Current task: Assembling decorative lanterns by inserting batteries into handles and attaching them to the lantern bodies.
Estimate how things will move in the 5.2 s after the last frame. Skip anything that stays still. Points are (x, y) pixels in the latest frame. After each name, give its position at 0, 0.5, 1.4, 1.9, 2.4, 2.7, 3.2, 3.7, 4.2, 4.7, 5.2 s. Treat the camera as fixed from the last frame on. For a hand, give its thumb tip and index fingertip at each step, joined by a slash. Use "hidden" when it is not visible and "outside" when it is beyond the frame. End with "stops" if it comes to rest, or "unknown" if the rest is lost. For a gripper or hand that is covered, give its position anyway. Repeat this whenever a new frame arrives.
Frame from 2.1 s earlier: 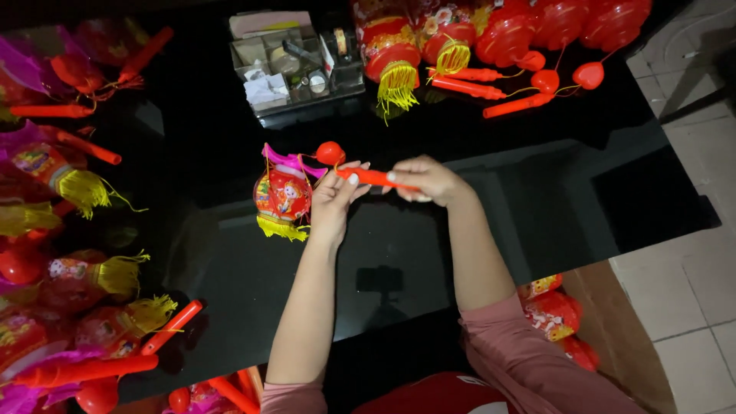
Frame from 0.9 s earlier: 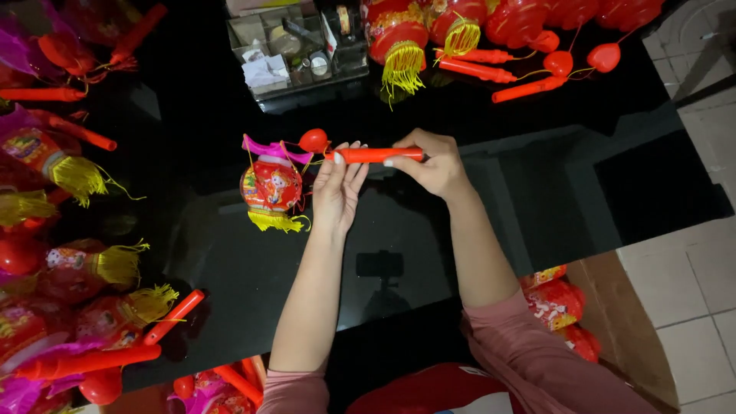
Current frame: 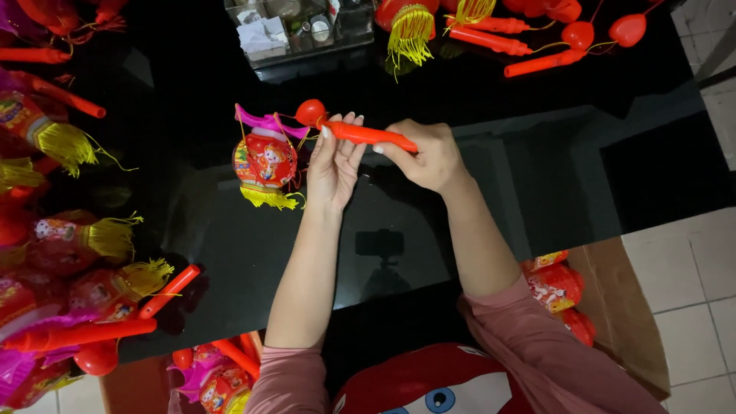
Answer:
red lantern with pink roof and yellow tassel: (266, 160) (266, 160) (266, 160) (266, 160) (257, 157) (251, 154) (227, 163) stops
red plastic lantern handle: (370, 136) (367, 140) (358, 140) (358, 171) (444, 101) (376, 147) (388, 139) (398, 129) (373, 148) (349, 155) (351, 149)
pair of blue and white batteries: hidden hidden (322, 128) (335, 148) (357, 165) (347, 153) (374, 141) (384, 132) stops
left hand: (326, 129)/(339, 116) (324, 129)/(339, 118) (305, 126)/(323, 117) (318, 127)/(337, 125) (348, 131)/(367, 133) (323, 126)/(343, 122) (340, 130)/(353, 123) (340, 135)/(347, 127) (318, 134)/(327, 125) (307, 133)/(313, 119) (312, 132)/(311, 117)
right hand: (381, 143)/(381, 136) (373, 145)/(373, 133) (370, 146)/(373, 146) (349, 183)/(345, 163) (476, 85)/(459, 86) (351, 147)/(358, 135) (375, 156)/(374, 144) (379, 143)/(394, 123) (363, 159)/(375, 141) (353, 162)/(357, 158) (352, 158)/(358, 148)

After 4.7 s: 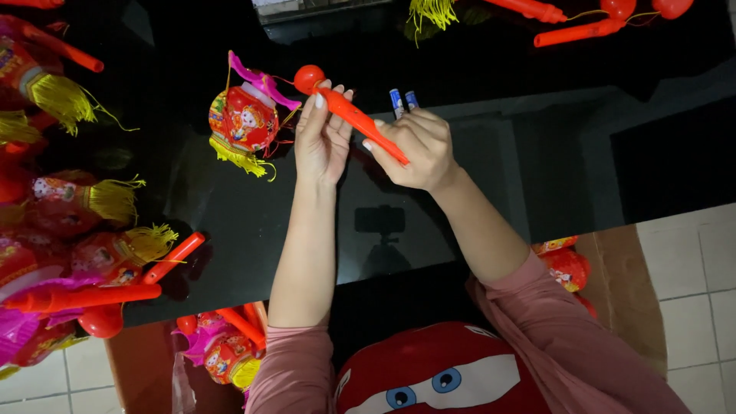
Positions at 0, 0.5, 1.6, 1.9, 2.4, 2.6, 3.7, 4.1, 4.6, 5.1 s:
red lantern with pink roof and yellow tassel: (244, 117) (244, 117) (244, 117) (244, 117) (234, 124) (247, 110) (334, 117) (313, 117) (313, 118) (311, 112)
red plastic lantern handle: (366, 124) (368, 118) (358, 123) (363, 116) (365, 118) (371, 127) (405, 85) (412, 99) (422, 105) (409, 113)
left hand: (321, 97)/(327, 83) (326, 97)/(326, 81) (331, 103)/(328, 86) (331, 103)/(326, 86) (339, 107)/(331, 90) (358, 122)/(352, 111) (333, 125)/(318, 81) (309, 139)/(309, 84) (302, 132)/(308, 88) (310, 124)/(300, 78)
right hand: (371, 131)/(376, 127) (369, 128)/(376, 116) (370, 119)/(374, 151) (365, 126)/(366, 109) (363, 133)/(363, 112) (381, 139)/(372, 138) (409, 93)/(390, 79) (416, 107)/(388, 104) (415, 119)/(391, 72) (415, 125)/(388, 122)

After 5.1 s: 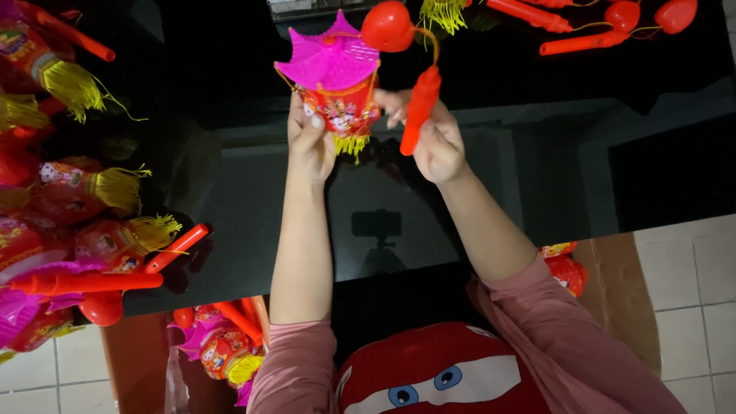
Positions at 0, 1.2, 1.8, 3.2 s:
red lantern with pink roof and yellow tassel: (338, 94) (374, 93) (331, 109) (261, 304)
red plastic lantern handle: (420, 110) (412, 108) (438, 81) (302, 274)
left hand: (321, 118)/(312, 74) (330, 93)/(344, 82) (291, 111)/(345, 75) (288, 350)/(208, 294)
right hand: (426, 122)/(398, 118) (378, 120)/(408, 69) (443, 91)/(419, 85) (294, 331)/(266, 277)

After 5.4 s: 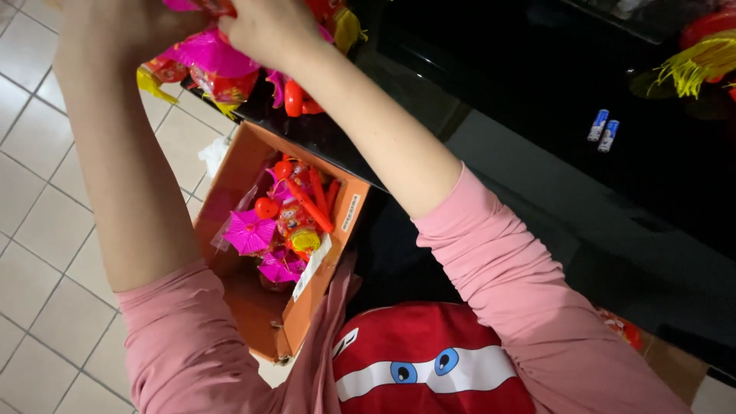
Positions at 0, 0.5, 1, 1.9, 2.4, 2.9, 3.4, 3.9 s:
red lantern with pink roof and yellow tassel: (213, 7) (362, 32) (600, 73) (599, 155) (555, 152) (567, 154) (557, 142) (572, 116)

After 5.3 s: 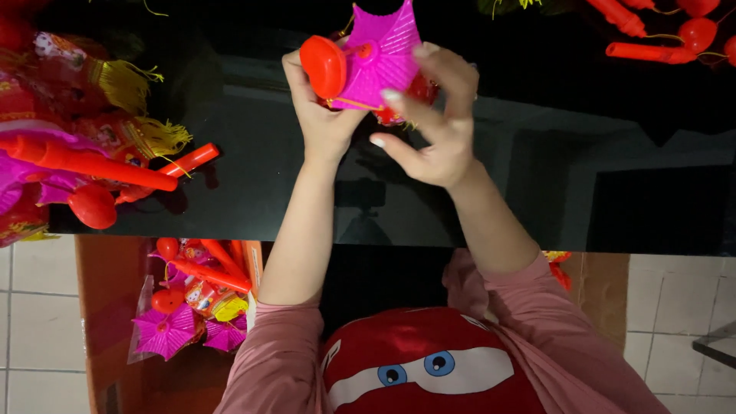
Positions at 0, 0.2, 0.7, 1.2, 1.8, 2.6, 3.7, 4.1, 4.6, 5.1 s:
red lantern with pink roof and yellow tassel: (385, 67) (390, 66) (380, 59) (429, 75) (453, 91) (451, 62) (397, 68) (388, 60) (400, 66) (445, 54)
left hand: (375, 97)/(326, 61) (390, 99)/(340, 65) (371, 81)/(331, 51) (358, 112)/(364, 54) (379, 106)/(389, 95) (417, 147)/(395, 49) (409, 122)/(387, 73) (404, 113)/(360, 44) (406, 119)/(379, 52) (405, 117)/(400, 113)
right hand: (369, 135)/(389, 93) (382, 103)/(388, 98) (459, 111)/(434, 125) (420, 112)/(435, 43) (452, 116)/(440, 74) (457, 95)/(469, 37) (486, 81)/(478, 40) (461, 75)/(428, 101) (400, 113)/(420, 40) (457, 85)/(442, 45)

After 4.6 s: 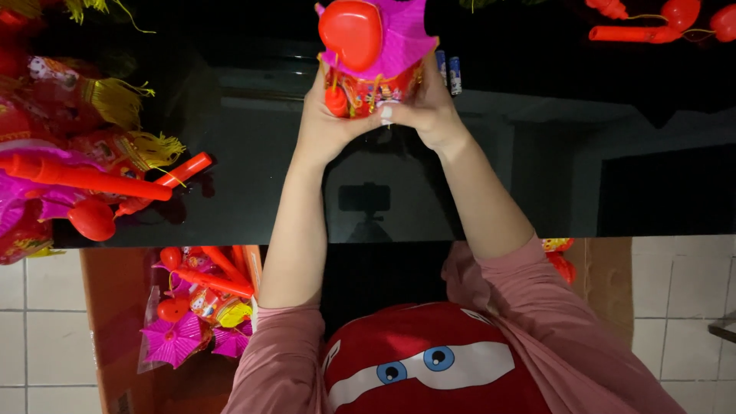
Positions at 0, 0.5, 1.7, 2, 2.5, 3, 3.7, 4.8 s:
red lantern with pink roof and yellow tassel: (377, 63) (420, 49) (435, 42) (424, 44) (439, 37) (424, 42) (455, 33) (420, 48)
left hand: (387, 115)/(356, 51) (387, 113)/(383, 110) (386, 101)/(375, 116) (381, 101)/(383, 75) (398, 114)/(387, 116) (394, 110)/(398, 117) (403, 123)/(401, 97) (409, 116)/(406, 91)
right hand: (381, 109)/(395, 37) (433, 77)/(417, 39) (435, 85)/(437, 26) (420, 88)/(423, 38) (446, 73)/(448, 27) (422, 81)/(437, 30) (470, 62)/(468, 19) (428, 77)/(422, 34)

